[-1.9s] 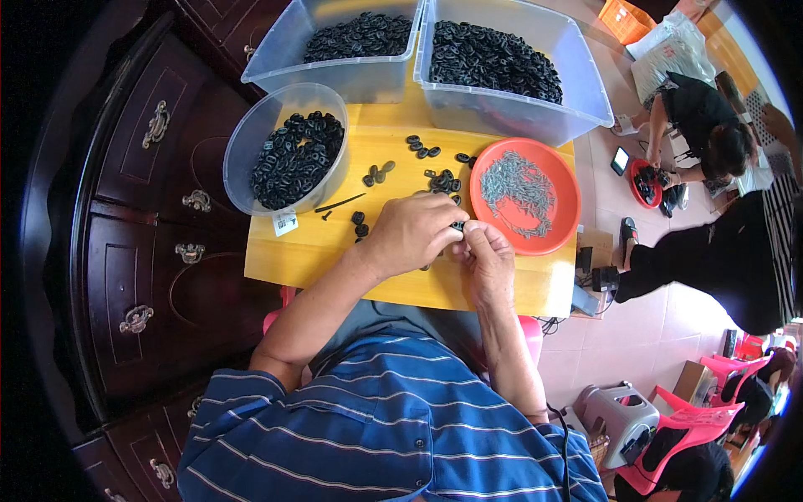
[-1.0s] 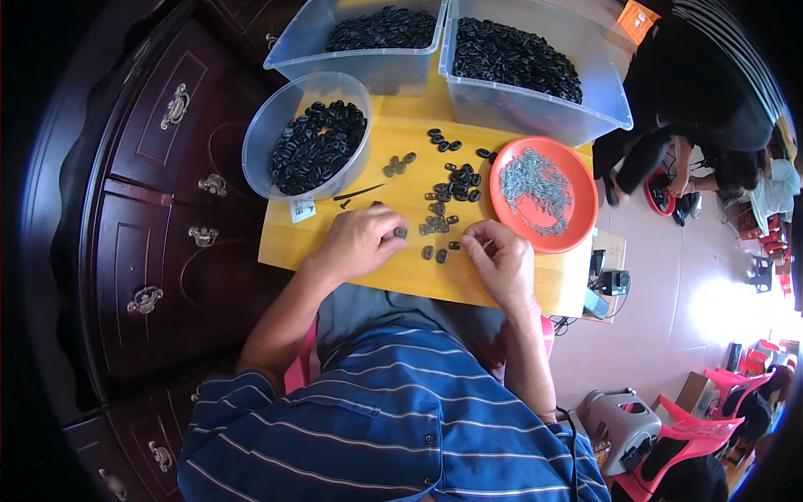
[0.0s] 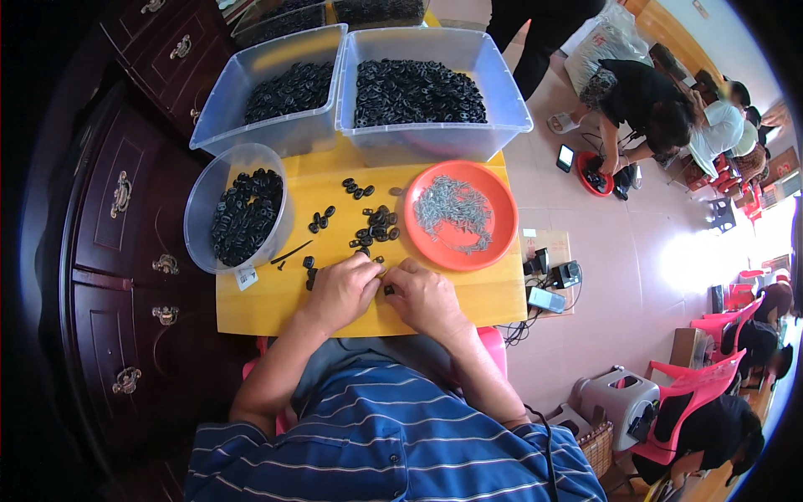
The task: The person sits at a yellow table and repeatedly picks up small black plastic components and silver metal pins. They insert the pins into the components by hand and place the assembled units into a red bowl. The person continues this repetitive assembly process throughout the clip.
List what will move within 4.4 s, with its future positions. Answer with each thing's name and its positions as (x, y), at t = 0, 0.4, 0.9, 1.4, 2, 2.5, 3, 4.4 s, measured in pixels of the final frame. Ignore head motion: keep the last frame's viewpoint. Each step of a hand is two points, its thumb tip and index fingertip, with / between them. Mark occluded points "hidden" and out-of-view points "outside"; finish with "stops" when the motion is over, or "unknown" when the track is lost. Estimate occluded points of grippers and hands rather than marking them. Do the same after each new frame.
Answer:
small black plastic insert: (389, 280) (389, 280) (389, 280) (401, 268) (417, 251) (454, 242) (525, 228) (511, 225)
left hand: (376, 280)/(380, 272) (383, 282)/(386, 274) (390, 276)/(391, 269) (397, 275)/(393, 271) (415, 250)/(413, 248) (433, 239)/(433, 243) (442, 235)/(440, 233) (448, 229)/(447, 227)
right hand: (393, 295)/(390, 282) (400, 289)/(398, 282) (430, 272)/(432, 265) (423, 277)/(428, 272) (419, 262)/(425, 251) (454, 246)/(458, 240) (522, 231)/(528, 219) (512, 227)/(516, 218)

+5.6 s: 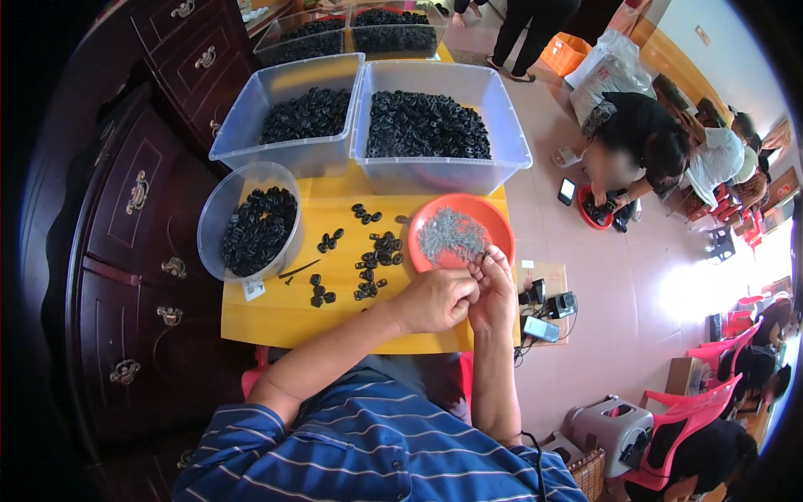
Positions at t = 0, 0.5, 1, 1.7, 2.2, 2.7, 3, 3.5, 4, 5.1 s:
small black plastic insert: hidden hidden hidden (436, 269) (433, 270) (430, 271) (455, 263) (454, 263) (435, 268) (427, 270)
black oval plastic shell: (365, 317) (365, 317) (365, 317) (365, 317) (365, 317) (365, 317) (365, 317) (365, 313) (388, 312) (426, 323)
left hand: (463, 300)/(467, 299) (460, 297)/(466, 294) (454, 301)/(459, 295) (421, 267)/(423, 256) (419, 268)/(421, 256) (414, 271)/(422, 252) (368, 297)/(373, 279) (368, 318)/(368, 303) (388, 319)/(385, 313) (428, 330)/(430, 316)
right hand: (487, 259)/(490, 249) (476, 263)/(477, 251) (474, 264)/(476, 252) (435, 275)/(437, 262) (433, 277)/(433, 264) (432, 279)/(432, 266) (457, 267)/(459, 255) (456, 267)/(458, 255) (439, 272)/(440, 260) (431, 274)/(430, 263)

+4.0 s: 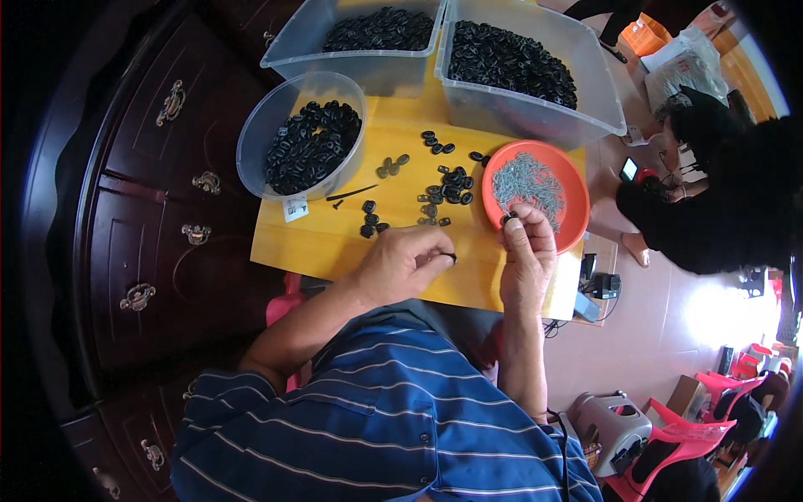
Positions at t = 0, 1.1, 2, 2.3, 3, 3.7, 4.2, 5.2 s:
small black plastic insert: (509, 217) (499, 218) (471, 227) (467, 228) (469, 227) (465, 229) (470, 226) (459, 236)
black oval plastic shell: (449, 256) (490, 277) (448, 218) (453, 222) (454, 222) (461, 229) (467, 227) (455, 237)
left hand: (446, 263)/(445, 257) (489, 284)/(495, 269) (441, 221)/(448, 207) (442, 227)/(455, 215) (443, 224)/(456, 214) (454, 230)/(474, 217) (465, 237)/(475, 209) (456, 243)/(461, 225)
right hand: (513, 222)/(516, 210) (504, 223)/(503, 211) (473, 232)/(473, 218) (468, 232)/(467, 221) (470, 232)/(470, 219) (468, 231)/(463, 224) (480, 223)/(470, 224) (469, 231)/(459, 236)

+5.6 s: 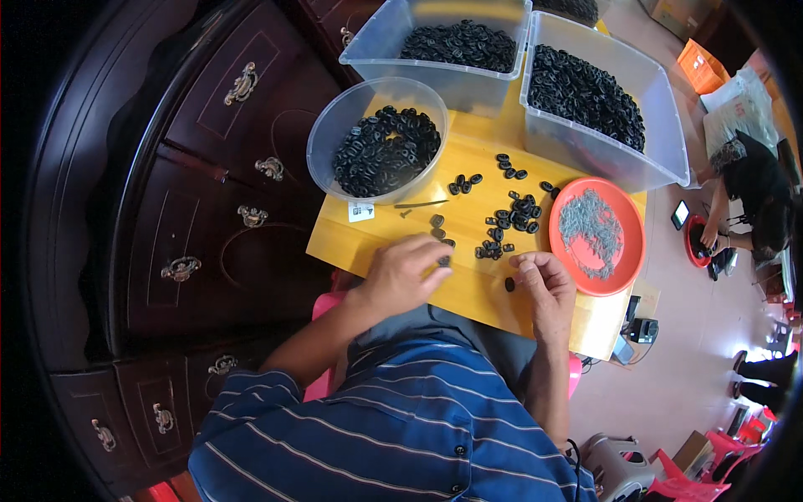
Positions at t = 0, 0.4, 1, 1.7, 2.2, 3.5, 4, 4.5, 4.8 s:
bunch of assembled black toggles: (438, 231) (437, 237) hidden hidden hidden (513, 27) hidden hidden hidden
left hand: (446, 271)/(449, 252) (434, 256)/(436, 228) (451, 277)/(465, 247) (452, 306)/(470, 270) (444, 343)/(450, 333) (457, 270)/(458, 266) (455, 254)/(458, 214) (512, 188)/(488, 146) (528, 187)/(515, 152)
right hand: (524, 263)/(519, 261) (526, 265)/(521, 261) (433, 330)/(416, 332) (454, 283)/(418, 289) (452, 295)/(431, 298) outside/(516, 6) (528, 236)/(526, 222) (515, 280)/(516, 268) (515, 278)/(515, 269)

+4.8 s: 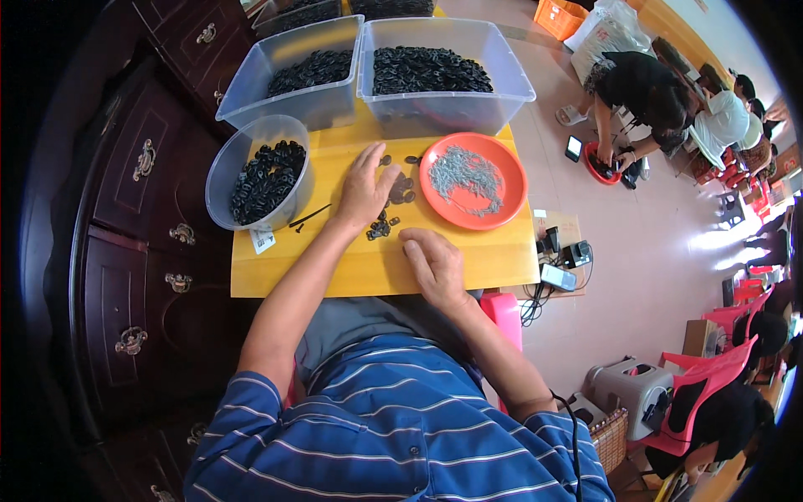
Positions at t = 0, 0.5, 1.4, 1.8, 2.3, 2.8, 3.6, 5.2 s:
small black plastic insert: hidden hidden (397, 219) (397, 219) (397, 222) (398, 226) (402, 231) (420, 239)
left hand: (395, 167)/(377, 145) (397, 164)/(385, 143) (389, 232)/(389, 221) (387, 234)/(389, 224) (405, 262)/(409, 245) (395, 239)/(396, 223) (398, 236)/(393, 228) (460, 205)/(458, 199)
right hand: (411, 245)/(408, 237) (409, 240)/(406, 234) (432, 221)/(425, 216) (442, 218)/(435, 214) (448, 224)/(440, 220) (434, 233)/(426, 231) (428, 233)/(425, 225) (419, 245)/(423, 234)

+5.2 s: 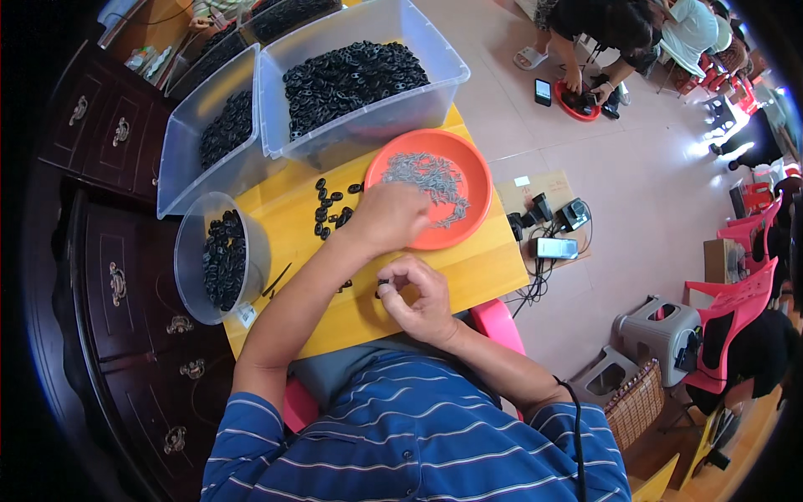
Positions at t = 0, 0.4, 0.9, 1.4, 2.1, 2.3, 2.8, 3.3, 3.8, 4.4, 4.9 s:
small black plastic insert: (383, 284) (384, 283) (381, 286) (380, 284) (387, 243) (391, 232) (385, 240) (388, 244) (382, 250) (414, 220) (415, 219)
silver metal pin: hidden hidden hidden hidden (367, 232) (367, 237) (375, 237) (381, 240) hidden hidden hidden
left hand: (422, 219)/(418, 212) (425, 211)/(426, 204) (442, 217)/(441, 218) (428, 208)/(429, 200) (357, 236)/(358, 230) (359, 242)/(356, 229) (368, 241)/(367, 228) (372, 243)/(368, 233) (366, 249)/(361, 230) (354, 255)/(353, 240) (369, 248)/(366, 230)
right hand: (386, 287)/(384, 276) (385, 287)/(385, 278) (385, 289)/(384, 280) (383, 289)/(382, 278) (387, 249)/(387, 238) (394, 237)/(391, 222) (390, 245)/(384, 231) (393, 249)/(388, 240) (387, 252)/(384, 244) (418, 222)/(418, 210) (419, 221)/(421, 209)

